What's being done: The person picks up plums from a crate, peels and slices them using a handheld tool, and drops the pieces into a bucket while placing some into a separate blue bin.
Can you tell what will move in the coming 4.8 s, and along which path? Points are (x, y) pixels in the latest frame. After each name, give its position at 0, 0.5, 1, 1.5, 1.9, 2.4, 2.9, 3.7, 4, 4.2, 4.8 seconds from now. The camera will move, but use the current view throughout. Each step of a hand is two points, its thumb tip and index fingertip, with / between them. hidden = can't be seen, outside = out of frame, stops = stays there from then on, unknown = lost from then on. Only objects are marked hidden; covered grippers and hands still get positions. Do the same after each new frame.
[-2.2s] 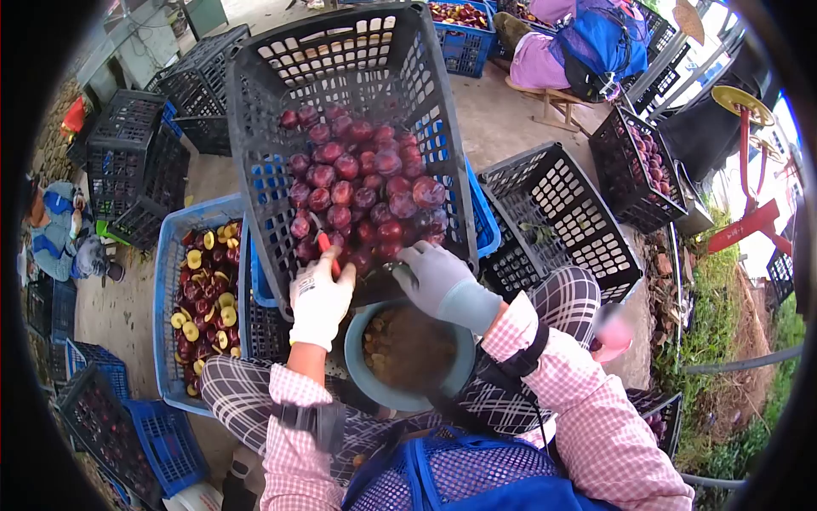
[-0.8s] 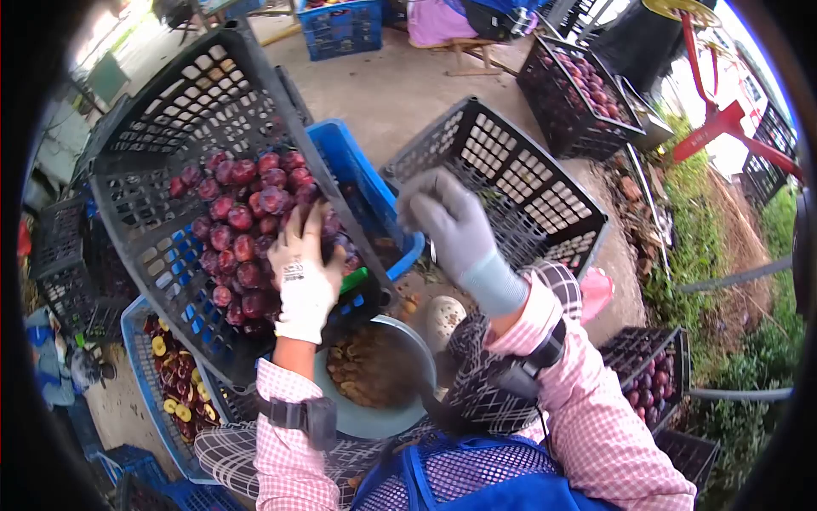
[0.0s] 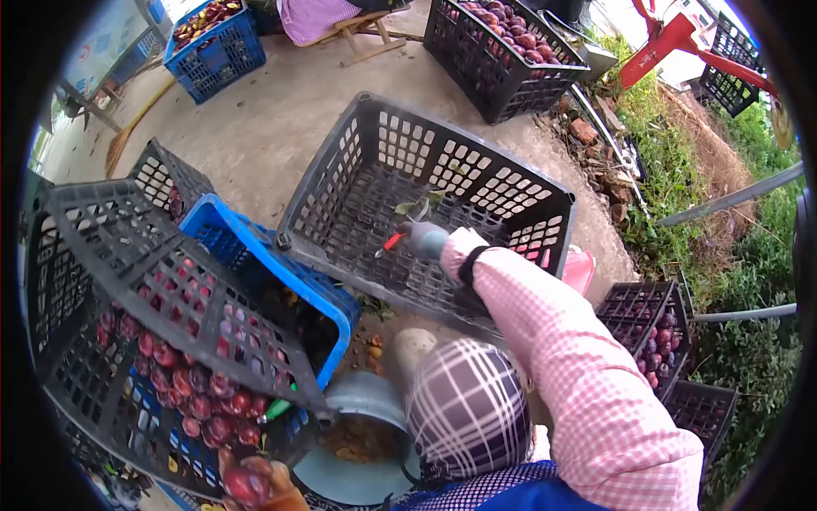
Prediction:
red-handled curved knife: (394, 239) (408, 219) outside outside outside outside outside outside outside stops
red plum: (246, 484) (250, 474) outside outside outside outside outside outside outside outside outside
left hand: (221, 504)/(225, 452) (228, 486)/(233, 445) outside outside outside outside outside outside outside outside outside
right hand: (400, 240)/(402, 233) (418, 228)/(420, 214) outside outside outside outside outside outside outside stops

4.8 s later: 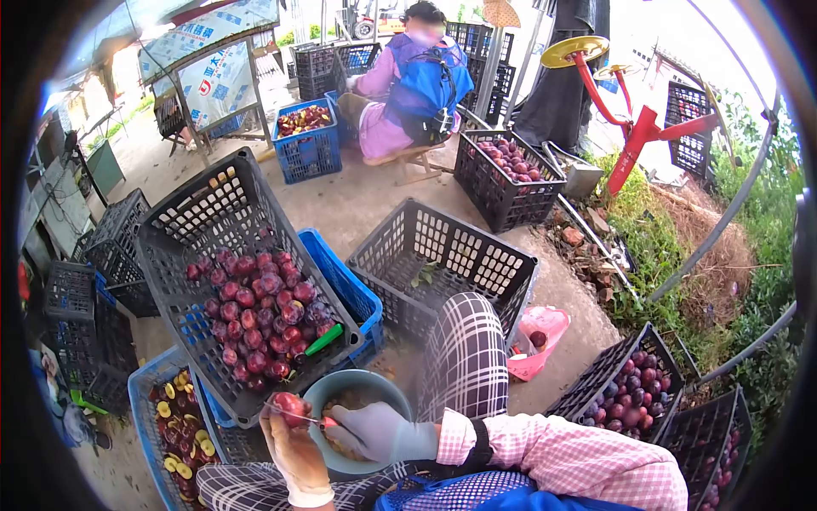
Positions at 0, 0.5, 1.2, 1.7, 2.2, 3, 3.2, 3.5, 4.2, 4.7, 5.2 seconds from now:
red-handled curved knife: (323, 422) (294, 418) (312, 383) (292, 399) (289, 416) (332, 361) (327, 376) (319, 364) (315, 373) (315, 434) (329, 391)
red plum: (290, 410) (307, 426) (300, 427) (246, 430) (156, 438) (314, 427) (320, 428) (314, 436) (310, 436) (299, 418) hidden
left hand: (271, 417)/(283, 399) (311, 432)/(279, 412) (281, 429)/(292, 416) (235, 427)/(244, 422) (166, 432)/(157, 431) (321, 419)/(294, 404) (341, 429)/(286, 403) (281, 418)/(313, 412) (277, 419)/(307, 409) (286, 415)/(296, 406) (176, 412)/(154, 404)
right hand: (331, 428)/(339, 421) (304, 439)/(310, 417) (310, 409)/(305, 398) (296, 420)/(290, 409) (291, 431)/(290, 419) (338, 330)/(326, 375) (333, 343)/(324, 388) (322, 336)/(318, 377) (316, 350)/(318, 382) (316, 433)/(297, 415) (326, 409)/(327, 398)

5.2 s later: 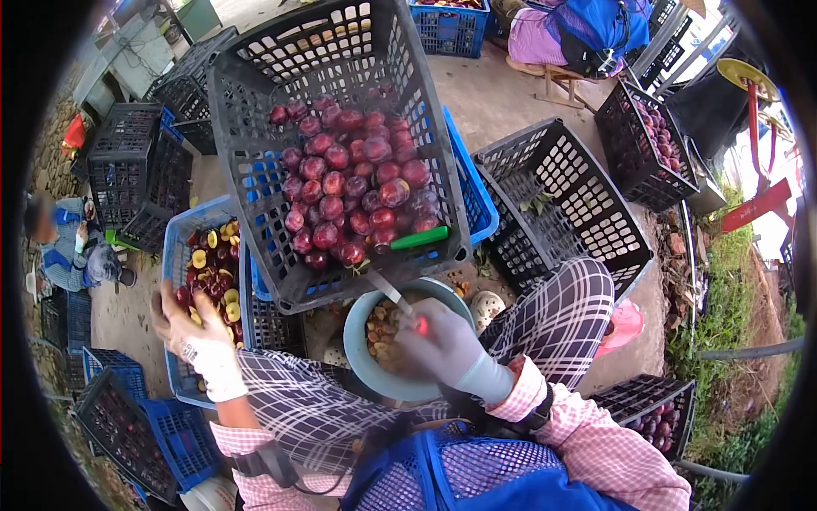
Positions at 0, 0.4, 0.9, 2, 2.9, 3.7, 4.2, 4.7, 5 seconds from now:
red-handled curved knife: (412, 317) (463, 266) (410, 302) (386, 329) (390, 356) (396, 357) (399, 361) (374, 344) (385, 335)
red plum: hidden (396, 192) (360, 313) (340, 355) (350, 338) (355, 344) (347, 333) (361, 357) (353, 369)
left hand: (204, 289)/(177, 276) (397, 197)/(396, 173) (324, 299)/(368, 288) (305, 366)/(327, 311) (322, 360)/(347, 305) (335, 352)/(354, 321) (361, 356)/(321, 308) (333, 353)/(349, 329) (328, 345)/(354, 336)
right hand: (400, 339)/(406, 324) (452, 276)/(441, 279) (404, 327)/(396, 314) (357, 364)/(358, 320) (387, 376)/(404, 368) (394, 368)/(412, 366) (401, 372)/(415, 366) (355, 372)/(367, 341) (366, 363)/(362, 340)

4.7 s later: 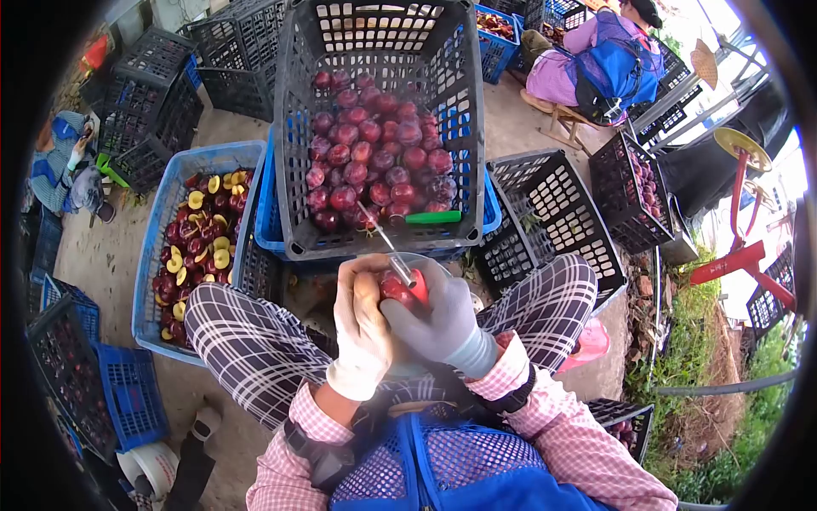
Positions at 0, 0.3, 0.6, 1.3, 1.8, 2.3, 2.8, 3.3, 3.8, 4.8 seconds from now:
red-handled curved knife: (410, 277) (427, 267) (436, 231) (358, 218) (379, 254) (405, 230) (405, 224) (425, 224) (426, 248) (444, 267)
red plum: (394, 289) (382, 302) (363, 297) (322, 301) (348, 309) (358, 305) (366, 308) (374, 301) (371, 283) hidden
left hand: (373, 276)/(384, 263) (362, 273)/(383, 274) (343, 273)/(374, 275) (274, 266)/(327, 273) (323, 277)/(346, 283) (319, 264)/(362, 285) (345, 269)/(375, 282) (342, 251)/(376, 281) (358, 256)/(380, 272) (249, 189)/(225, 170)
right hand: (386, 304)/(402, 275) (403, 291)/(400, 271) (435, 256)/(407, 265) (367, 174)/(350, 220) (395, 199)/(378, 254) (416, 190)/(397, 239) (424, 192)/(410, 234) (444, 193)/(419, 238) (421, 225)/(411, 242) (430, 277)/(429, 267)

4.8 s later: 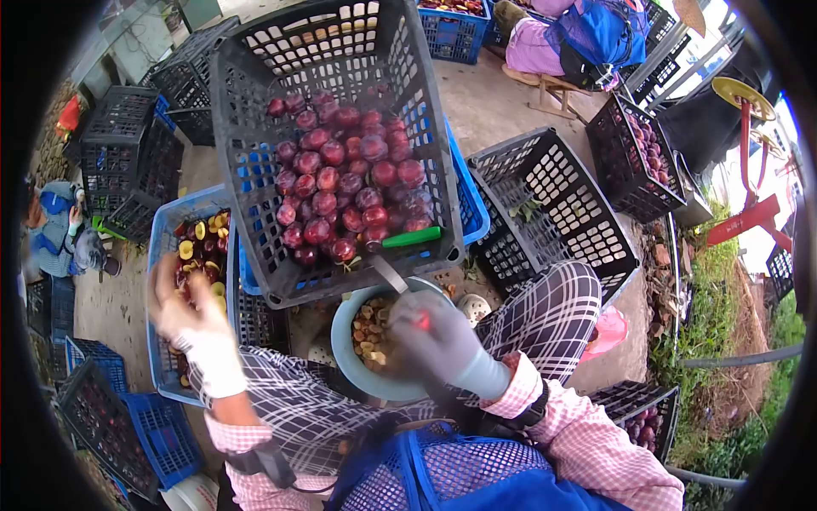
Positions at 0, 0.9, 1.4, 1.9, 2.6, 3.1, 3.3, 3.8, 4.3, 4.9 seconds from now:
red-handled curved knife: (414, 310) (414, 323) (364, 376) (372, 368) (369, 410) (375, 389) (379, 382) (380, 381) (372, 386) (364, 371)
dark purple plum: hidden (373, 311) (343, 365) (346, 369) (324, 359) (351, 359) (351, 346) (352, 342) (340, 348) (359, 368)
left hand: (201, 271)/(176, 257) (334, 290)/(378, 271) (296, 350)/(342, 324) (296, 348)/(339, 324) (302, 394)/(313, 314) (327, 377)/(356, 332) (361, 368)/(337, 318) (364, 367)/(337, 327) (315, 358)/(340, 322) (328, 367)/(351, 342)
right hand: (399, 325)/(398, 313) (410, 338)/(410, 325) (360, 384)/(375, 372) (358, 392)/(358, 328) (379, 403)/(397, 393) (380, 387)/(398, 378) (385, 379)/(402, 374) (394, 375)/(405, 370) (388, 378)/(403, 373) (352, 381)/(365, 351)

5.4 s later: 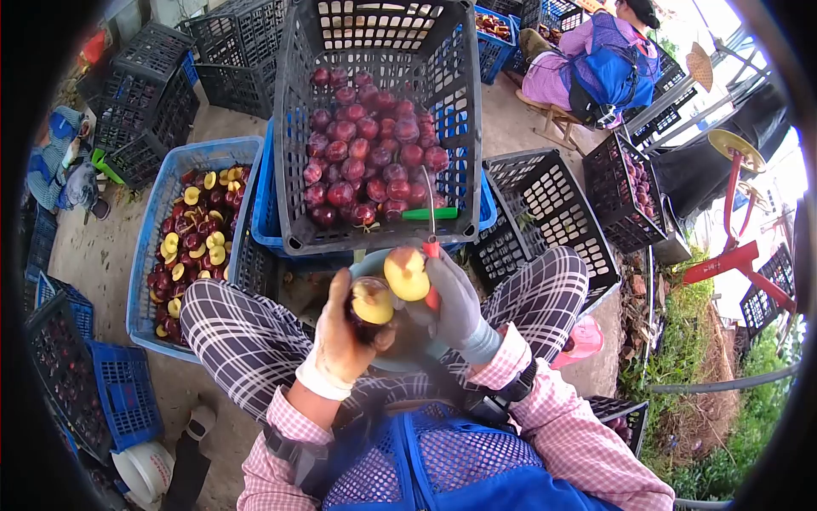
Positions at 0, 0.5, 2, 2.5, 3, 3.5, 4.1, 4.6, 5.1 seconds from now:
red-handled curved knife: (431, 249) (226, 182) (364, 188) (364, 188) (364, 188) (364, 188) (364, 188) (376, 177) (465, 181)
green-handled pitting tool: (424, 215) (424, 215) (377, 315) (369, 323) (385, 330) (372, 260) (406, 224) (400, 212) (420, 191)
dark purple plum: (371, 304) (317, 305) (356, 300) (356, 306) (339, 293) (331, 268) hidden hidden hidden
left hand: (343, 273)/(383, 287) (305, 287)/(315, 274) (322, 276)/(360, 276) (321, 281)/(359, 285) (311, 267)/(346, 270) (307, 257)/(326, 244) (192, 237)/(222, 223) (369, 195)/(355, 184) (419, 152)/(425, 145)
right hand: (428, 260)/(401, 259) (246, 205)/(255, 184) (370, 328)/(385, 315) (362, 339)/(372, 330) (386, 338)/(390, 337) (364, 288)/(368, 255) (410, 239)/(416, 230) (410, 214)/(409, 214) (463, 175)/(450, 176)

